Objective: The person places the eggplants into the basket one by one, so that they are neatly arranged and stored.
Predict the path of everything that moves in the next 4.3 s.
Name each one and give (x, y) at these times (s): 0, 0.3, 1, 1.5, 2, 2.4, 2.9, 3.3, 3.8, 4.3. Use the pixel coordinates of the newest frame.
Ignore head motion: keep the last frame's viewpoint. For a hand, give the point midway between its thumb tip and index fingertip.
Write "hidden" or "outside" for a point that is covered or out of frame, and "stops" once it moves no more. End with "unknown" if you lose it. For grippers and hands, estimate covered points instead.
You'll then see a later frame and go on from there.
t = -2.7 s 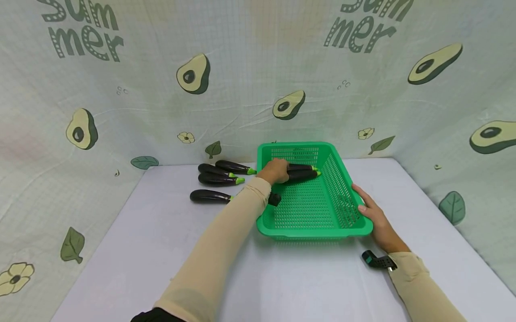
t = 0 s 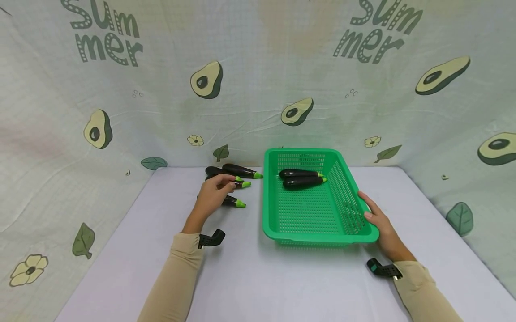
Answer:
left hand: (235, 182) (226, 181) (208, 183) (205, 188) (206, 192) (208, 195) stops

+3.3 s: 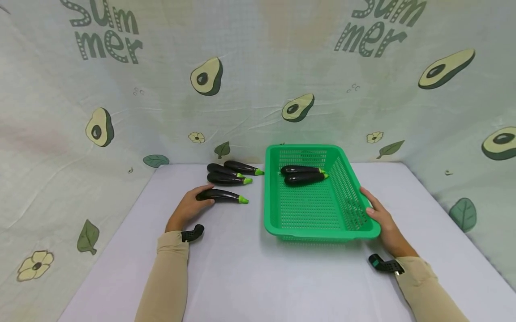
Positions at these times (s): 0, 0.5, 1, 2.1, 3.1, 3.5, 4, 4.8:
dark purple eggplant: (222, 195) (221, 192) (222, 190) (225, 186) (228, 182) (231, 180) (235, 179) (241, 180)
left hand: (213, 194) (213, 193) (212, 192) (216, 189) (219, 185) (221, 184) (225, 184) (232, 184)

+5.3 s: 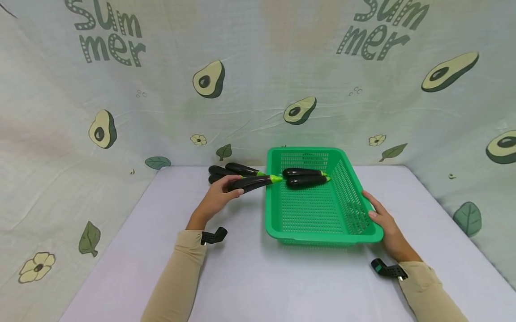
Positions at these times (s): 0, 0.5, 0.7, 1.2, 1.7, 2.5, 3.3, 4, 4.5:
dark purple eggplant: (252, 182) (264, 178) (267, 173) (278, 168) (290, 166) (304, 166) (315, 173) (313, 176) (313, 179)
left hand: (243, 185) (254, 179) (257, 175) (268, 171) (280, 167) (295, 167) (308, 173) (307, 176) (307, 179)

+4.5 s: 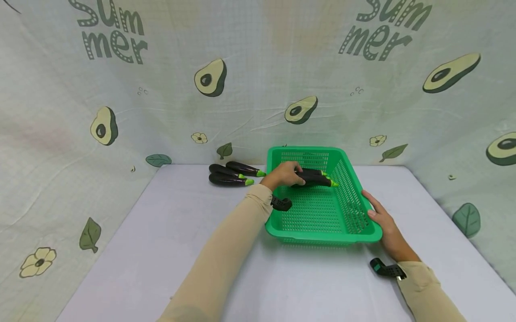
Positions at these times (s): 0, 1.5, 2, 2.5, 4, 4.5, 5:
dark purple eggplant: (313, 179) (311, 189) (311, 189) (311, 189) (309, 192) stops
left hand: (307, 178) (306, 185) (305, 187) (304, 187) (303, 174) (283, 157) (249, 154)

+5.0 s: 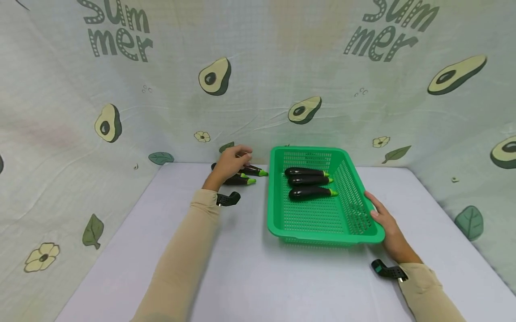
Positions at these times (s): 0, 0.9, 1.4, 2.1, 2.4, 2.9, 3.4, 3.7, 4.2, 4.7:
left hand: (253, 154) (220, 160) (220, 169) (221, 175) (223, 177) (224, 179) (227, 180) (228, 183) (229, 183) (232, 181)

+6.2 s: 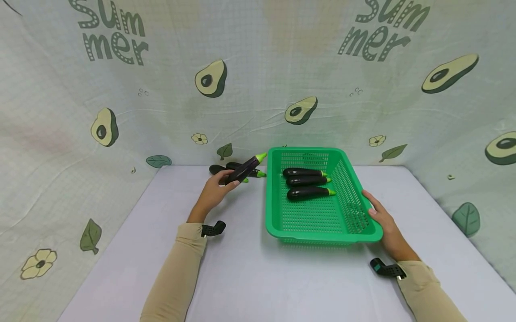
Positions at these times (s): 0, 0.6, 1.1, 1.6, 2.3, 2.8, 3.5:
dark purple eggplant: (244, 170) (250, 170) (254, 170) (262, 171) (269, 174) (273, 173) (289, 172)
left hand: (236, 177) (243, 177) (247, 177) (253, 179) (260, 181) (263, 180) (278, 177)

